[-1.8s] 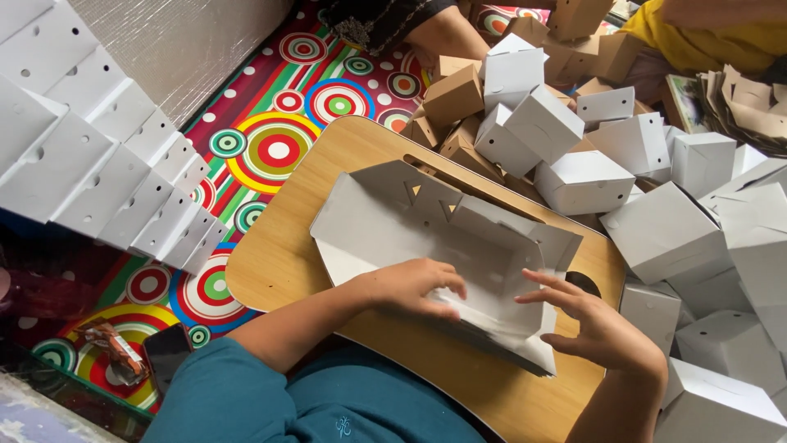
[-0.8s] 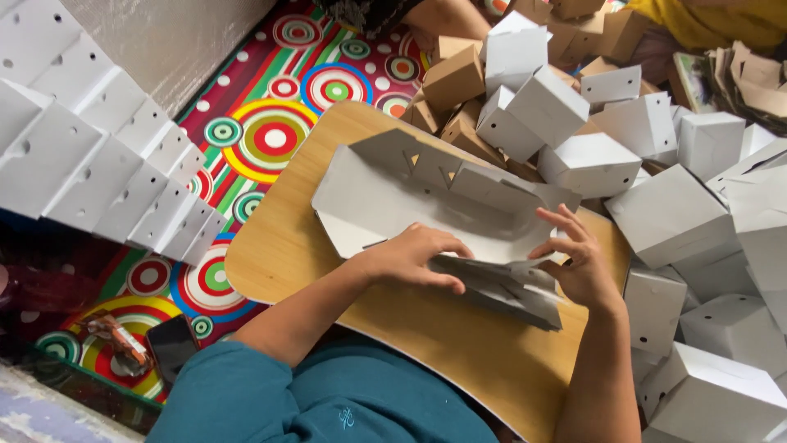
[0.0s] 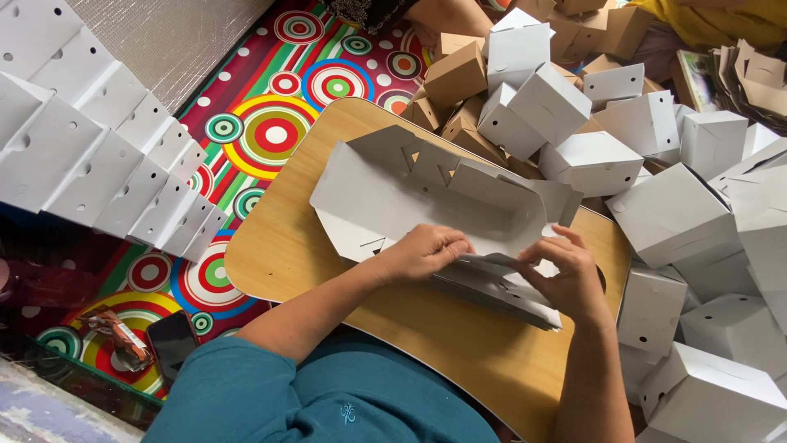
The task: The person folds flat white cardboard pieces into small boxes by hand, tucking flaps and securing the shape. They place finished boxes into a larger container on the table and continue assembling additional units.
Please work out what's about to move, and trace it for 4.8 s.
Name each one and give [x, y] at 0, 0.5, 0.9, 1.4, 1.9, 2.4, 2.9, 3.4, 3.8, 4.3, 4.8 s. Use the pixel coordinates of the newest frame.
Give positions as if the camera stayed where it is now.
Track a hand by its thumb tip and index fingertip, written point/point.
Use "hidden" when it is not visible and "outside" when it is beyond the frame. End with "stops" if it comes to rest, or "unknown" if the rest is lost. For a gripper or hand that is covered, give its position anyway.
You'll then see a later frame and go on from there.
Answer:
white cardboard box blank: [437, 212] [434, 210] [435, 208] [438, 210] [439, 211] [441, 203] [438, 207] [453, 198] [465, 198] [483, 198] [484, 194]
left hand: [465, 244]/[469, 255] [459, 277]/[462, 249] [462, 279]/[464, 263] [465, 268]/[467, 263] [452, 258]/[461, 258] [445, 242]/[448, 235] [452, 256]/[462, 254] [448, 232]/[444, 183] [489, 212]/[474, 205] [508, 205]/[496, 203] [511, 225]/[498, 224]
right hand: [514, 266]/[520, 263] [496, 266]/[503, 266] [501, 263]/[511, 264] [496, 265]/[506, 269] [502, 265]/[508, 270] [507, 256]/[512, 256] [495, 263]/[503, 269] [543, 237]/[558, 225] [527, 241]/[538, 228] [519, 243]/[529, 231] [513, 256]/[520, 245]

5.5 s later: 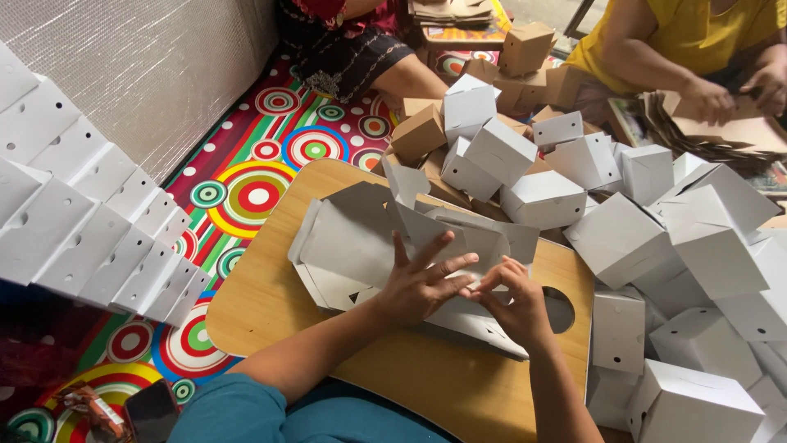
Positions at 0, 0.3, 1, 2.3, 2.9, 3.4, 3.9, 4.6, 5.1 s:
white cardboard box blank: [453, 236] [470, 240] [436, 250] [460, 258] [462, 261] [463, 264] [463, 266] [460, 275] [458, 277]
left hand: [471, 293]/[472, 278] [459, 294]/[474, 277] [401, 290]/[393, 252] [442, 281]/[457, 241] [435, 282]/[447, 244] [437, 292]/[456, 253] [426, 278]/[443, 242] [427, 285]/[448, 250] [433, 294]/[456, 259]
right hand: [469, 295]/[480, 292] [488, 306]/[497, 304] [469, 309]/[523, 237] [475, 281]/[493, 258] [479, 274]/[486, 264] [482, 281]/[496, 284] [483, 280]/[496, 283] [481, 301]/[486, 298] [478, 296]/[481, 297]

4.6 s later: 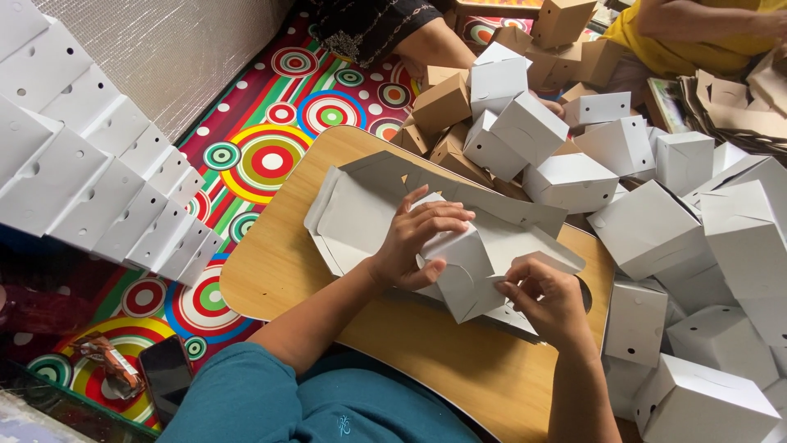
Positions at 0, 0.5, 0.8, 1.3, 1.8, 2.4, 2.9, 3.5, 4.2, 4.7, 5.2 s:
white cardboard box blank: [480, 258] [477, 260] [465, 251] [471, 251] [470, 251] [473, 250] [472, 263] [466, 264] [465, 257] [469, 252] [486, 268]
left hand: [445, 267]/[469, 232] [451, 276]/[478, 241] [447, 233]/[458, 207] [469, 255]/[458, 213] [467, 260]/[435, 206] [480, 309]/[436, 212] [467, 280]/[442, 207] [455, 282]/[439, 212] [459, 294]/[447, 220] [479, 310]/[457, 217] [484, 332]/[497, 259]
right hand: [498, 286]/[503, 283] [495, 281]/[499, 283] [534, 252]/[574, 228] [487, 264]/[515, 231] [504, 250]/[536, 240] [533, 261]/[517, 231] [533, 278]/[517, 232] [515, 275]/[514, 232] [531, 291]/[510, 249] [501, 280]/[499, 257] [539, 272]/[510, 265]

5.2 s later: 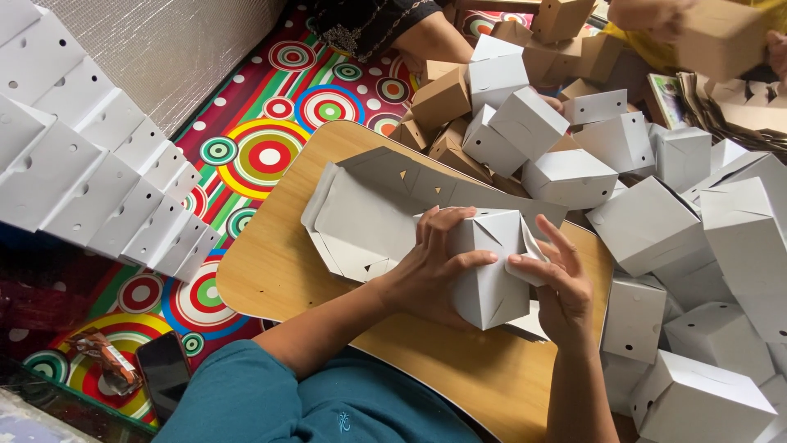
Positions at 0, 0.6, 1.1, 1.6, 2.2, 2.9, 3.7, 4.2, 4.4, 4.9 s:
white cardboard box blank: [489, 266] [487, 256] [478, 249] [472, 252] [475, 258] [476, 262] [477, 266] [475, 263] [477, 266] [480, 269]
left hand: [486, 330]/[501, 257] [487, 316]/[494, 243] [479, 306]/[465, 219] [471, 291]/[460, 212] [471, 296]/[463, 216] [465, 281]/[460, 212] [464, 283]/[464, 216] [463, 280]/[461, 213] [469, 285]/[464, 216] [468, 274]/[467, 213]
right hand: [542, 271]/[513, 264] [528, 301]/[497, 259] [531, 286]/[509, 242] [510, 272]/[505, 250] [521, 299]/[520, 230] [525, 284]/[510, 233] [530, 287]/[515, 233] [522, 281]/[512, 237] [525, 291]/[513, 235] [516, 295]/[531, 231]

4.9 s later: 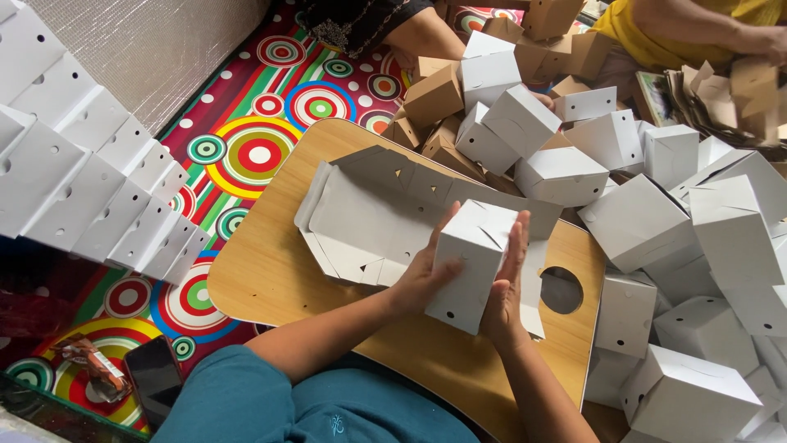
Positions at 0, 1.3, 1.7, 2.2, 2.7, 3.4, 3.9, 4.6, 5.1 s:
white cardboard box blank: [472, 263] [510, 251] [513, 256] [767, 431] hidden hidden hidden hidden hidden
stack of flat white cardboard blanks: [419, 234] [419, 234] [419, 234] [424, 238] [427, 238] [425, 237] [397, 260] stops
left hand: [461, 269]/[459, 208] [474, 271]/[470, 205] [464, 285]/[472, 214] [468, 218]/[469, 181] [454, 219]/[464, 182] [455, 224]/[472, 185] [417, 244]/[442, 212] [415, 232]/[423, 217] [416, 241]/[422, 226]
right hand: [508, 288]/[522, 224] [556, 237]/[554, 214] [544, 248]/[556, 207] [714, 274]/[678, 219] [530, 236]/[549, 206] [524, 236]/[532, 231] [507, 252]/[510, 248] [510, 261]/[510, 250] [509, 260]/[508, 252]

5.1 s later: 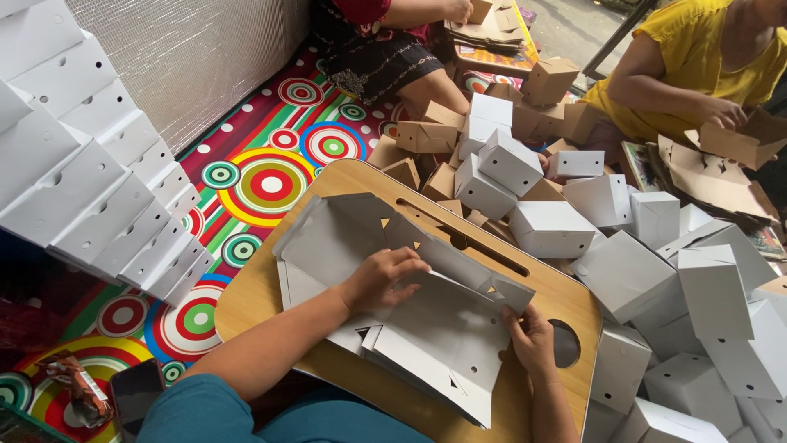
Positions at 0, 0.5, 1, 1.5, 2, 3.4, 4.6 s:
left hand: [418, 286]/[426, 272] [412, 290]/[425, 270] [417, 283]/[425, 264] [350, 207]/[351, 198] [318, 178]/[302, 169] [298, 196]/[281, 193] [297, 190]/[289, 197]
right hand: [507, 312]/[505, 303] [506, 314]/[505, 301] [507, 315]/[504, 305] [502, 318]/[501, 304] [498, 319]/[502, 323] stops

